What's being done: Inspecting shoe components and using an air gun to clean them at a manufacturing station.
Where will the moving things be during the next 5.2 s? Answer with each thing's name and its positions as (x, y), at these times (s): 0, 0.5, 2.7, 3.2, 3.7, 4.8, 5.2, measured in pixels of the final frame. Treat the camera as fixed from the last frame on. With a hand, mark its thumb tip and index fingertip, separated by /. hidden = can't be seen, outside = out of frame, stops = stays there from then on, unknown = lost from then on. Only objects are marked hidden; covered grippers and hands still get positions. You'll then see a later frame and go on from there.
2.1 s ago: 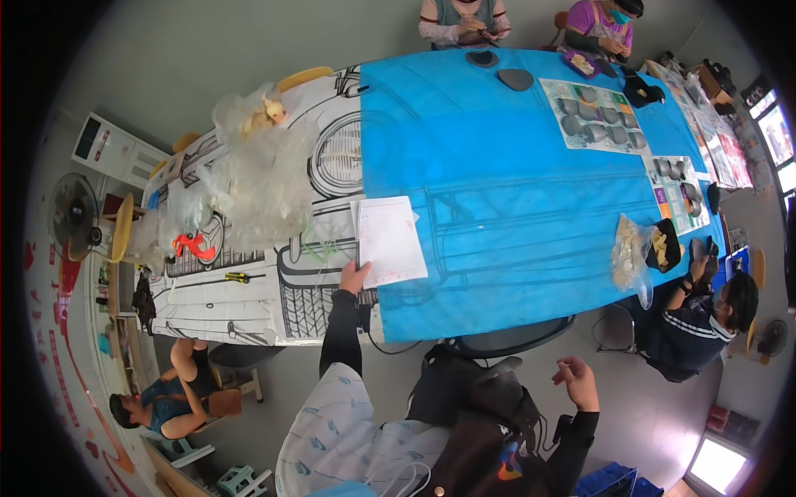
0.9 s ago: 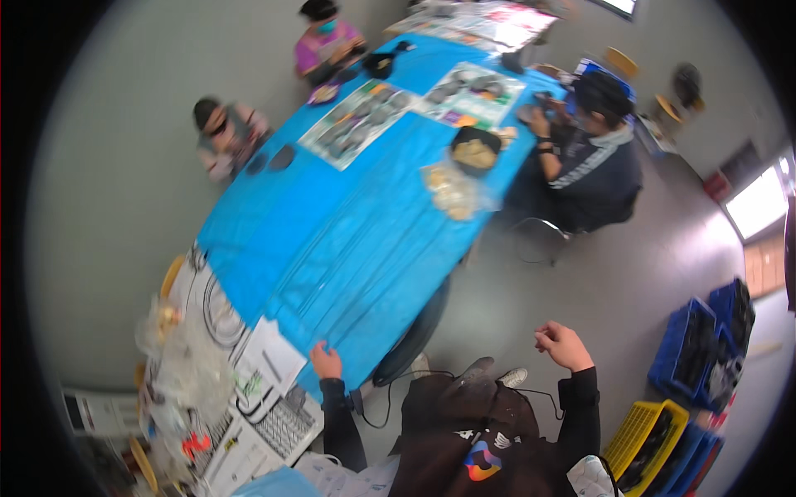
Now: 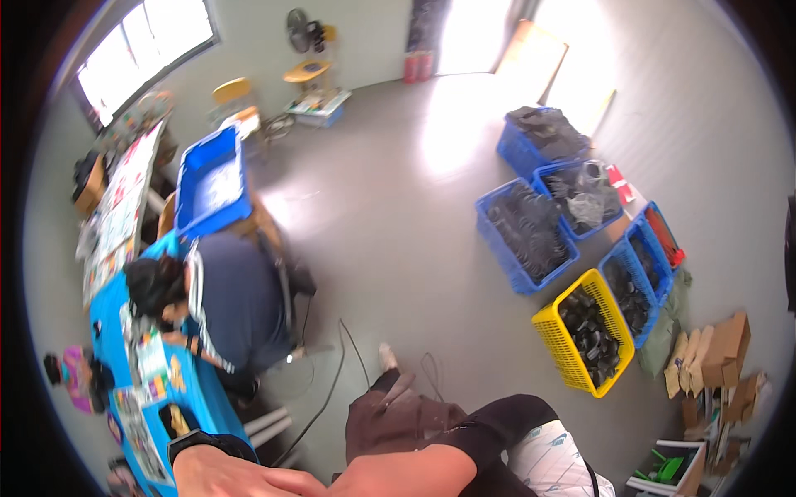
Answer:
right hand: outside (383, 94)/(384, 92) (182, 44)/(179, 46) (165, 131)/(166, 134) (151, 146)/(153, 147) (144, 143)/(145, 145) (134, 145)/(136, 146)

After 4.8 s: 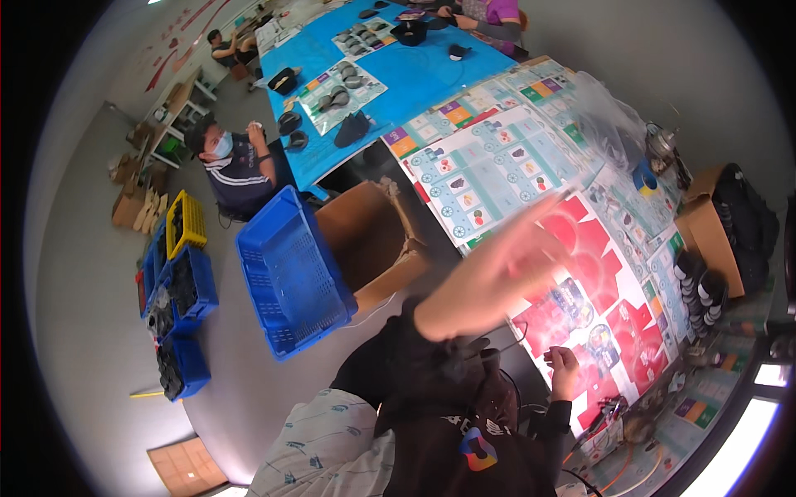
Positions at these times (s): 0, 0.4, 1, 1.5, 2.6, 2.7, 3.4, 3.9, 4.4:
clear plastic bag of pads: (607, 123) (607, 123) (607, 123) (613, 123) (574, 152) (577, 154) (580, 163) (574, 163) (590, 125)
stack of dark gray round pads: hidden hidden hidden hidden (574, 138) (579, 139) (584, 152) (575, 139) (564, 95)
left hand: (554, 268)/(551, 201) (386, 182)/(348, 165) (488, 164)/(474, 144) (601, 138)/(605, 135) (555, 139)/(558, 124) (559, 144)/(564, 128) (570, 161)/(582, 130) (570, 134)/(559, 132) (554, 88)/(555, 89)
right hand: (554, 348)/(551, 347) (563, 324)/(558, 324) (626, 336)/(610, 320) (603, 324)/(602, 319) (585, 135)/(584, 136) (588, 128)/(588, 126) (600, 154)/(600, 159) (588, 155)/(586, 146) (604, 111)/(587, 108)

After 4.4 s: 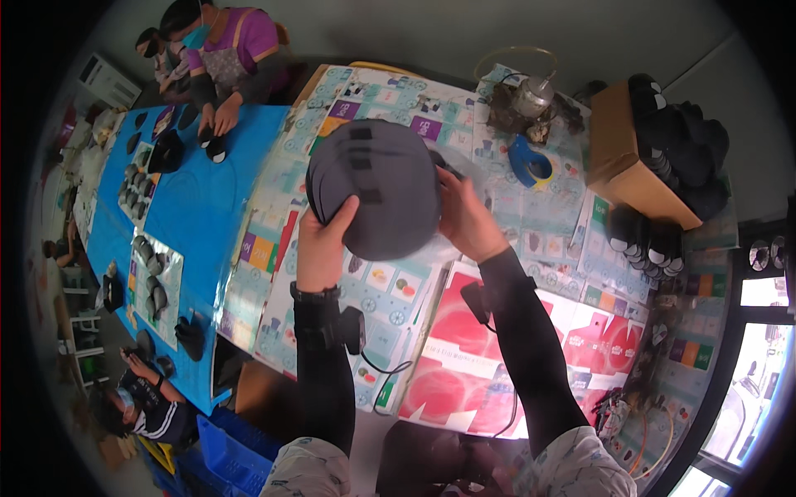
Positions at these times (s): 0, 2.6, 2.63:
clear plastic bag of pads: (442, 211) (347, 216) (355, 217)
left hand: (351, 195)/(355, 184) (322, 198)/(312, 214) (333, 206)/(320, 214)

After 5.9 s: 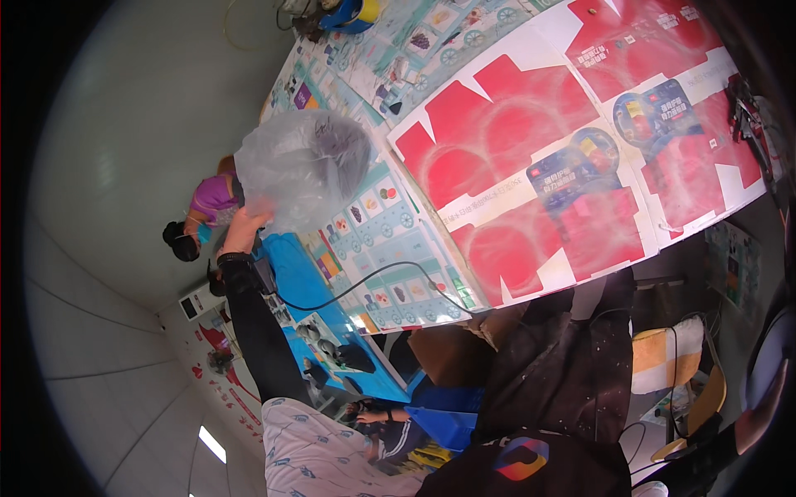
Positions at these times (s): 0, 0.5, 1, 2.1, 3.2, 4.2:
stack of dark gray round pads: hidden hidden hidden (554, 383) (497, 368) (514, 330)
dark gray round pad: hidden hidden hidden hidden (510, 242) (498, 262)
left hand: (267, 208)/(269, 199) (270, 212)/(268, 203) (271, 214)/(267, 199) (527, 399)/(525, 373) (475, 374)/(472, 355) (493, 336)/(492, 317)

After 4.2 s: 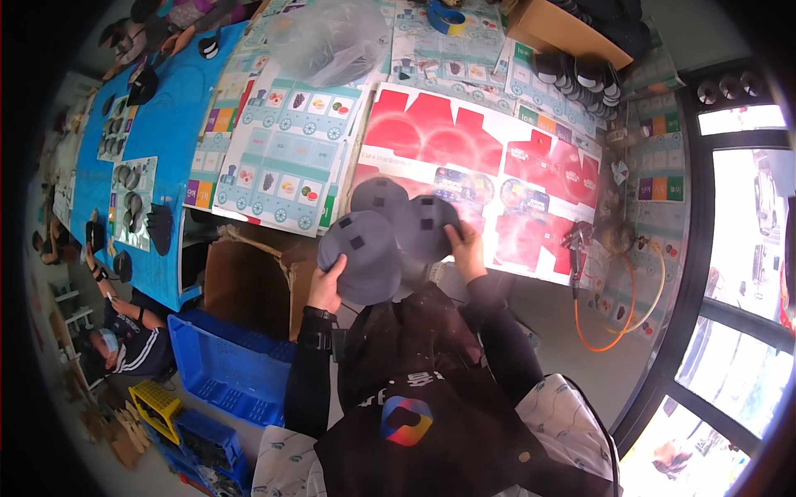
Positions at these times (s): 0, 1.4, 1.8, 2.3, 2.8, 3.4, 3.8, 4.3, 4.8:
stack of dark gray round pads: (361, 257) (394, 272) (432, 275) (450, 263) (427, 264) (404, 236) (337, 232) (378, 198) (390, 198)
dark gray round pad: (428, 227) (447, 214) stops
dark gray round pad: hidden hidden hidden (487, 245) (530, 242) (540, 245) stops
left hand: (345, 251)/(346, 239) (384, 268)/(382, 256) (423, 270)/(419, 256) (445, 254)/(442, 241) (419, 257)/(416, 244) (388, 236)/(386, 222) (323, 228)/(325, 218) (364, 193)/(365, 184) (377, 192)/(377, 184)
right hand: (449, 223)/(450, 224) (513, 238)/(510, 231) (498, 245)/(509, 239) (511, 250)/(509, 244) (548, 240)/(552, 239) (435, 202)/(442, 206) (413, 140)/(415, 143) (402, 184)/(416, 184) (476, 162)/(475, 162)

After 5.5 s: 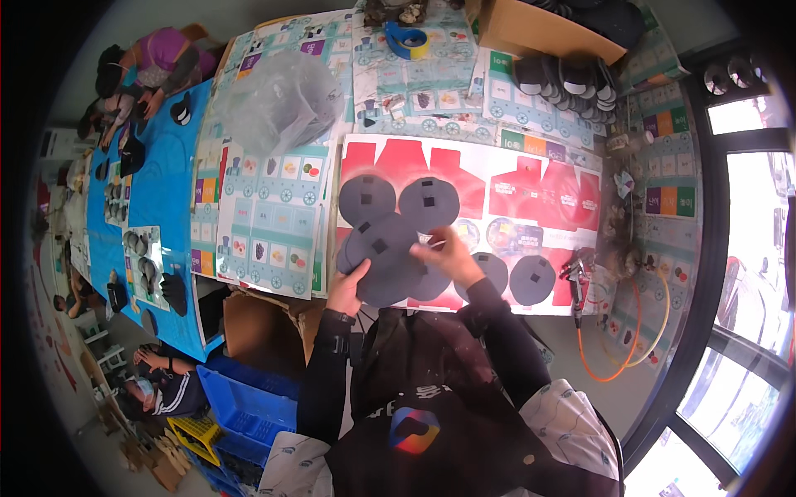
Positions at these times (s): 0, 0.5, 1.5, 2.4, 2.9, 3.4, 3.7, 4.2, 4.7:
stack of dark gray round pads: (379, 261) (409, 263) (440, 267) (442, 280) (489, 267) (451, 270) (436, 278) (380, 306) (346, 284)
dark gray round pad: hidden hidden hidden (523, 223) (543, 225) stops
left hand: (366, 260)/(366, 245) (394, 258)/(393, 246) (427, 264)/(424, 249) (432, 278)/(427, 264) (478, 262)/(472, 249) (441, 268)/(435, 254) (425, 276)/(419, 262) (369, 305)/(365, 291) (328, 284)/(328, 272)
right hand: (421, 240)/(436, 230) (496, 227)/(492, 219) (469, 266)/(480, 256) (538, 224)/(536, 217) (518, 254)/(525, 250) (579, 205)/(577, 202) (577, 200)/(579, 198) (556, 185)/(543, 185) (507, 193)/(495, 191)

